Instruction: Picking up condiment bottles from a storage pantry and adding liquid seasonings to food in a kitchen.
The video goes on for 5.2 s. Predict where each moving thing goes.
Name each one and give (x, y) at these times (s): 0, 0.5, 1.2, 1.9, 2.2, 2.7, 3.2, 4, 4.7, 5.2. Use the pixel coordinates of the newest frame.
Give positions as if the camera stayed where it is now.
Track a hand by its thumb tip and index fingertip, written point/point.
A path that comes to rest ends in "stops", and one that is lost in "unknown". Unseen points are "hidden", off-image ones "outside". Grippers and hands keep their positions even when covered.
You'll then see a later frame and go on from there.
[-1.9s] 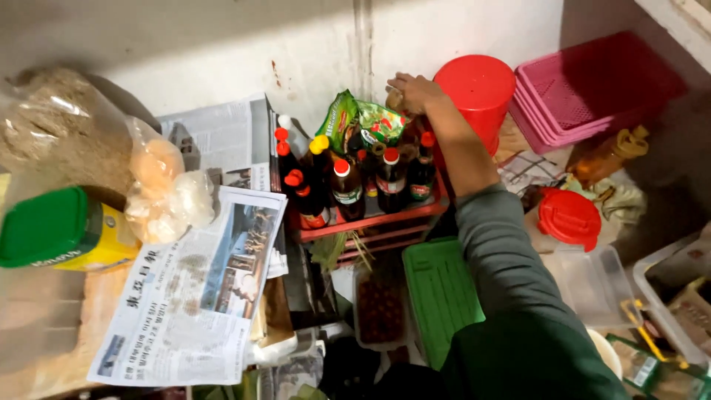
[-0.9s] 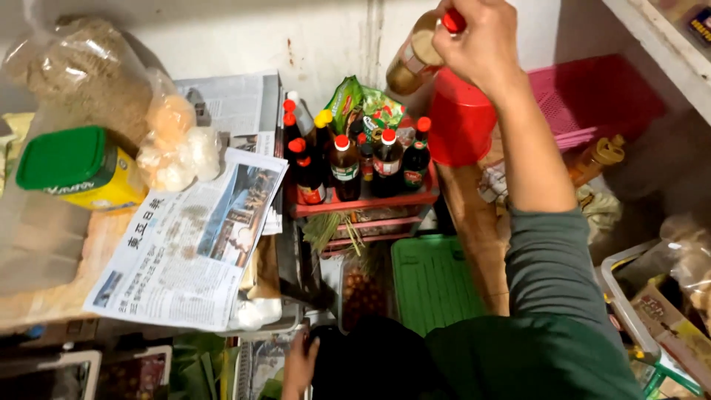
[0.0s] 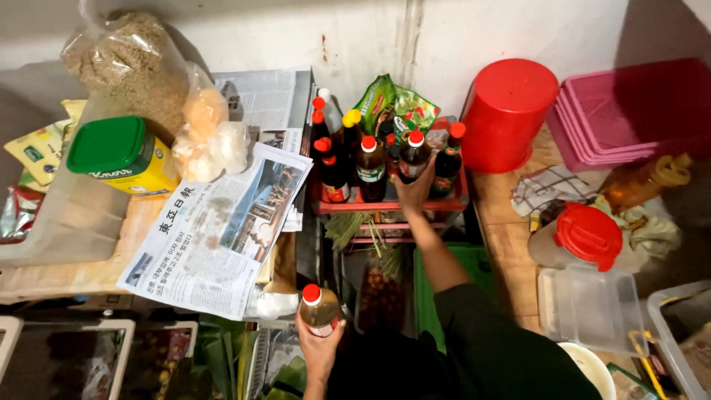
large clear bottle of light brown sauce: (320, 313) (316, 315) (304, 273) (316, 330) (309, 337) outside outside outside outside hidden
large dark soy sauce bottle: (412, 162) (406, 163) (378, 226) outside outside outside outside outside outside hidden
slim dark sauce bottle with red flip cap: (332, 174) (332, 174) (332, 174) (332, 174) (335, 169) (361, 202) outside outside outside outside
red bottle cap: (312, 293) (307, 303) (292, 255) (291, 313) (285, 322) outside outside outside outside hidden
left hand: (342, 321)/(303, 301) (340, 321)/(302, 306) (329, 283)/(298, 267) (337, 344)/(321, 318) (335, 353)/(318, 328) outside/(278, 388) outside outside outside unknown
right hand: (392, 175)/(435, 154) (393, 173)/(424, 154) (364, 251)/(372, 212) (330, 194)/(337, 171) (320, 157)/(328, 147) (361, 171)/(367, 164) outside outside outside outside

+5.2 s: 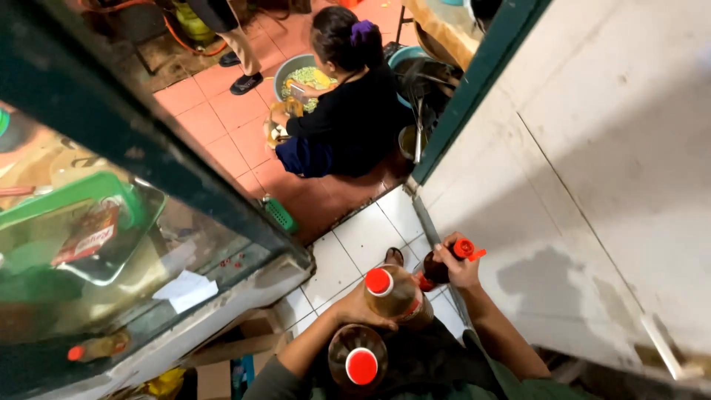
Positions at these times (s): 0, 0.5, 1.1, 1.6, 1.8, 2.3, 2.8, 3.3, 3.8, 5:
large clear bottle of light brown sauce: (400, 299) (441, 176) (369, 100) (268, 52) (245, 47) (164, 19) (83, 16) (13, 25) outside outside
large dark soy sauce bottle: (358, 357) (402, 214) (332, 137) (256, 90) (238, 84) (161, 55) (93, 48) (51, 36) (37, 61) outside
slim dark sauce bottle with red flip cap: (442, 264) (449, 155) (375, 97) (290, 68) (265, 52) (205, 32) (99, 24) outside outside outside
red bottle cap: (378, 281) (441, 169) (373, 94) (265, 47) (239, 42) (155, 8) (73, 7) outside outside outside
left hand: (395, 329)/(404, 272) (435, 198)/(448, 157) (363, 119)/(373, 90) (276, 66)/(271, 39) (254, 56)/(247, 36) (170, 28)/(163, 10) (93, 22)/(80, 11) (24, 20)/outside (3, 66)/outside outside
right hand: (440, 246)/(446, 248) (436, 152)/(442, 154) (360, 101)/(366, 101) (278, 79)/(282, 77) (254, 63)/(258, 61) (197, 38)/(201, 35) (95, 28)/(96, 22) outside outside outside

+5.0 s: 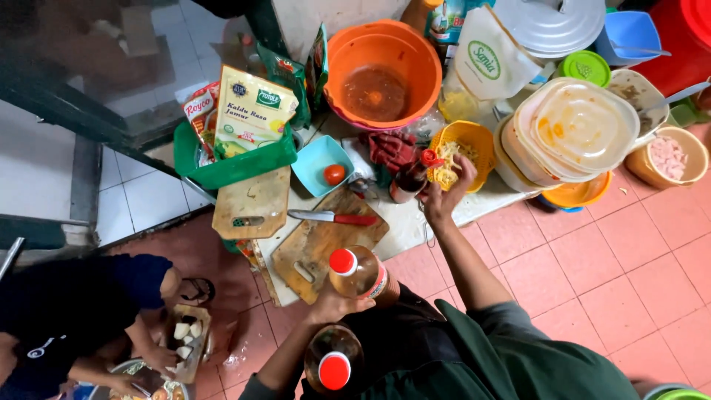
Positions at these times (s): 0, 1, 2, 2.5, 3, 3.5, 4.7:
large clear bottle of light brown sauce: (364, 277) (320, 248) (350, 248) (397, 268) (392, 269) (492, 315) outside
large dark soy sauce bottle: (333, 358) (285, 349) (262, 272) (317, 232) (316, 236) (316, 236) hidden
red bottle cap: (342, 261) (323, 238) (402, 251) (436, 281) (429, 278) (534, 316) outside
left hand: (372, 303)/(365, 262) (312, 288)/(333, 292) (259, 286)/(272, 256) (335, 247)/(315, 218) (319, 279)/(298, 247) (480, 333)/(490, 283) outside
right hand: (428, 178)/(453, 158) (312, 252)/(314, 226) (382, 244)/(399, 240) (418, 270)/(436, 269) (412, 270)/(431, 266) (518, 314)/(533, 314) outside

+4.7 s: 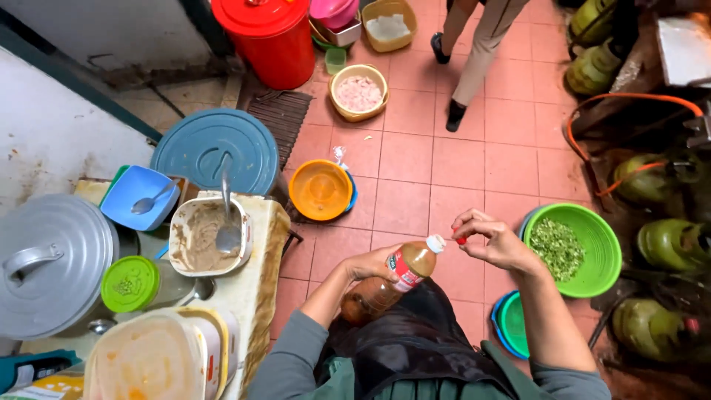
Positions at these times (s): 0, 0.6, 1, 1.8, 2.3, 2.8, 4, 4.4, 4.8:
large clear bottle of light brown sauce: (389, 282) (395, 130) (342, 92) (265, 35) (263, 36) (266, 80) (259, 132) (255, 128) (249, 123)
red bottle cap: (461, 239) (384, 126) hidden hidden hidden hidden hidden hidden hidden
yellow plastic water dipper: hidden outside outside outside outside outside (219, 79) (246, 123) (238, 111)
round blue bucket lid: (214, 156) (214, 156) (214, 156) (214, 156) (214, 156) (214, 156) (196, 164) (195, 161) (190, 159)
left hand: (397, 283)/(420, 248) (409, 142)/(385, 110) (362, 97)/(323, 80) (278, 30)/(255, 27) (272, 26)/(256, 40) (265, 75)/(252, 94) (257, 136)/(246, 150) (253, 131)/(243, 147) (246, 125)/(237, 144)
right hand: (465, 253)/(455, 246) (388, 126)/(387, 127) (333, 101)/(334, 103) (288, 4)/outside (284, 20)/(285, 14) (272, 4)/(279, 1) (249, 108)/(252, 114) (254, 129)/(254, 130) (247, 149)/(242, 152)

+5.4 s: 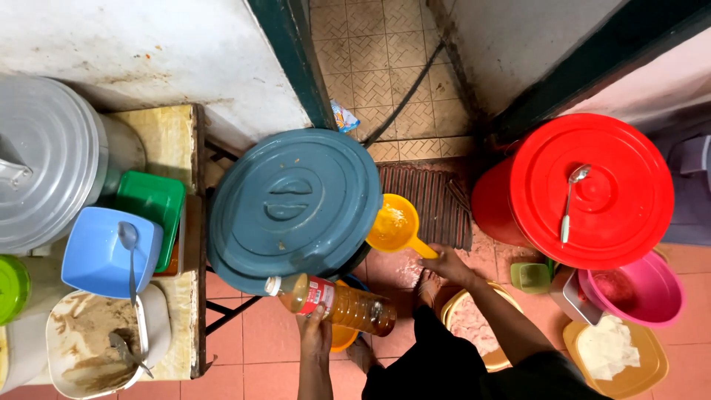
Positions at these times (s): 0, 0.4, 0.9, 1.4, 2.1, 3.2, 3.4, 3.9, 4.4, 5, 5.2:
large clear bottle of light brown sauce: (334, 303) (374, 306) (416, 240) (451, 240) (457, 239) (468, 242) (468, 242) (467, 238) (469, 236) (476, 230) (483, 227)
yellow plastic water dipper: (393, 223) (474, 214) (507, 182) (525, 175) (527, 174) (549, 175) (551, 175) (555, 173) (556, 171) (568, 164) (569, 156)
round blue bucket lid: (292, 207) (301, 223) stops
left hand: (322, 306)/(308, 284) (377, 301)/(355, 281) (435, 249)/(401, 220) (467, 258)/(432, 222) (475, 260)/(441, 222) (487, 262)/(451, 224) (488, 261)/(452, 224) (488, 260)/(450, 220) (490, 257)/(452, 217) (498, 252)/(461, 210) (502, 249)/(470, 208)
right hand: (419, 262)/(420, 257) (498, 262)/(500, 258) (560, 256)/(559, 245) (601, 259)/(598, 245) (609, 259)/(608, 241) (637, 262)/(641, 246) (639, 263)/(644, 246) (646, 262)/(655, 242) (650, 260)/(658, 236) (656, 255)/(667, 230) (638, 246)/(640, 228)

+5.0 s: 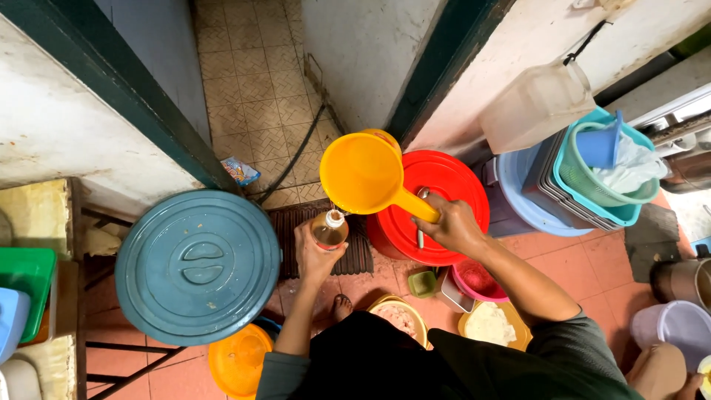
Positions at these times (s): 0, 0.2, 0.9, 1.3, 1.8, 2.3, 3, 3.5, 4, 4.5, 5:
large clear bottle of light brown sauce: (328, 231) (332, 228) (308, 201) (312, 191) (241, 241) outside outside outside outside outside outside
red bottle cap: hidden hidden hidden hidden (181, 330) outside outside outside outside outside outside
yellow plastic water dipper: (362, 173) (369, 169) (407, 209) (423, 201) (422, 203) (422, 203) hidden hidden hidden hidden hidden
left hand: (346, 245)/(314, 218) (349, 242)/(320, 216) (308, 198)/(288, 188) (324, 192)/(289, 178) (198, 331)/(176, 320) outside outside outside outside outside outside
right hand: (417, 221)/(419, 205) (416, 220)/(417, 209) (408, 242)/(409, 241) (412, 223)/(428, 216) (243, 277)/(236, 238) outside outside outside outside outside outside

